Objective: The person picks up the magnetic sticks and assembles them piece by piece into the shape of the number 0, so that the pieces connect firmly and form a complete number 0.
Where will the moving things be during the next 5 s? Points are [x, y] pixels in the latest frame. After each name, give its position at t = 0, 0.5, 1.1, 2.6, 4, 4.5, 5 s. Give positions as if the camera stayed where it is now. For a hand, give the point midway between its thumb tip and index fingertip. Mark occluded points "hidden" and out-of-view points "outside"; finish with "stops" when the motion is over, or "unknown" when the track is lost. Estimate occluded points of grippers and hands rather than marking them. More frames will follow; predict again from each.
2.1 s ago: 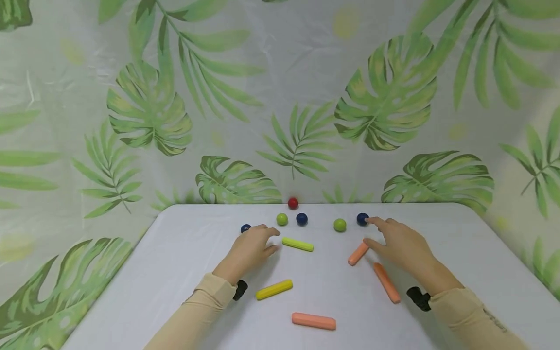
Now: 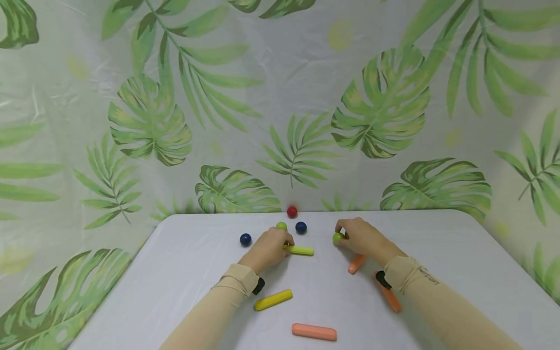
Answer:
light green magnetic stick: [300, 251] [303, 249] [307, 247] stops
green magnetic ball: [339, 238] [336, 246] [334, 250] stops
left hand: [296, 249] [298, 247] [302, 246] [308, 246] [287, 221] [288, 223] [288, 226]
right hand: [340, 238] [338, 246] [334, 251] stops

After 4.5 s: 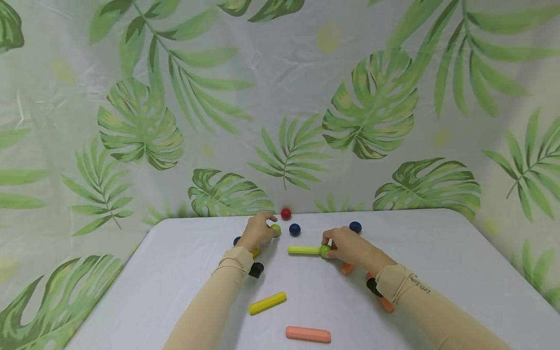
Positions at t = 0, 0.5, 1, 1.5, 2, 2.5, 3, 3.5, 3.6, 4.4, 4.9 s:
green magnetic ball: [276, 230] [275, 229] [274, 229] [275, 233] [279, 242] [280, 249] stops
left hand: [282, 225] [282, 228] [281, 228] [282, 232] [286, 241] [286, 247] [288, 250] [288, 250] [288, 250] [278, 263] [280, 295]

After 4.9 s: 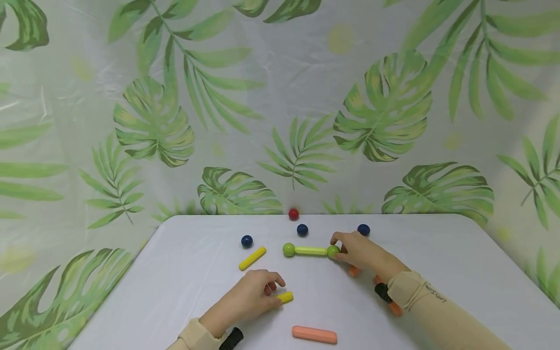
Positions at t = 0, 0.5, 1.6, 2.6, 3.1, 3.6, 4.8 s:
yellow magnetic stick: [282, 298] [277, 301] [273, 305] [275, 299] [276, 287] [279, 276] [286, 270]
left hand: [287, 294] [284, 300] [280, 306] [280, 298] [283, 282] [285, 271] [290, 264]
right hand: [335, 252] [318, 244] [291, 247] stops

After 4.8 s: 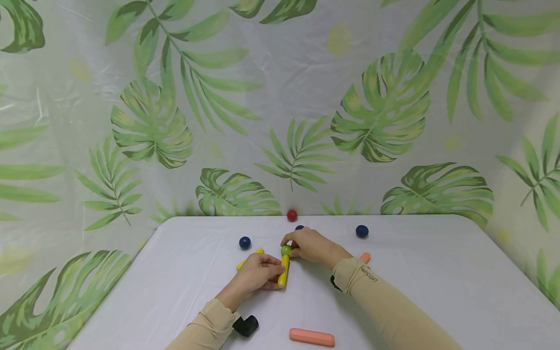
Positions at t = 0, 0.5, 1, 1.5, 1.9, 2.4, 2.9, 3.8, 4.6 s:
dark blue magnetic ball: [245, 243] [245, 243] [245, 243] [245, 243] [245, 243] [245, 243] [246, 243] [248, 241] [266, 277]
left hand: [288, 266] [288, 266] [270, 251] [250, 235] [250, 234] [250, 235] [251, 237] [253, 239] [272, 274]

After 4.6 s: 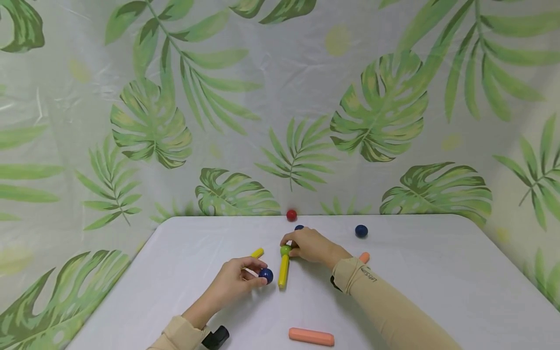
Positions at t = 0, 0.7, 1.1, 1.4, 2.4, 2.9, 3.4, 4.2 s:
dark blue magnetic ball: [265, 276] [275, 294] [277, 295] stops
left hand: [272, 274] [280, 293] stops
right hand: [289, 250] [289, 250] [289, 250] [289, 250] [288, 250] [278, 245] [261, 250] [262, 253]

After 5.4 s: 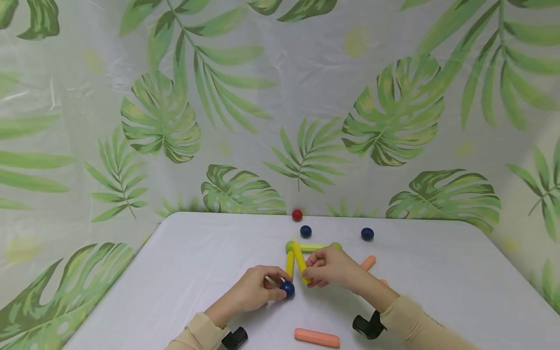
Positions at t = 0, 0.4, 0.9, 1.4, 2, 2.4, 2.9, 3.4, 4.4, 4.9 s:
yellow magnetic stick: [301, 263] [299, 290] [297, 317] [303, 325] [292, 323] [288, 318] stops
right hand: [307, 271] [304, 298] [304, 323] [308, 332] [294, 330] [288, 326] [285, 324] [289, 323] [367, 233] [373, 228]

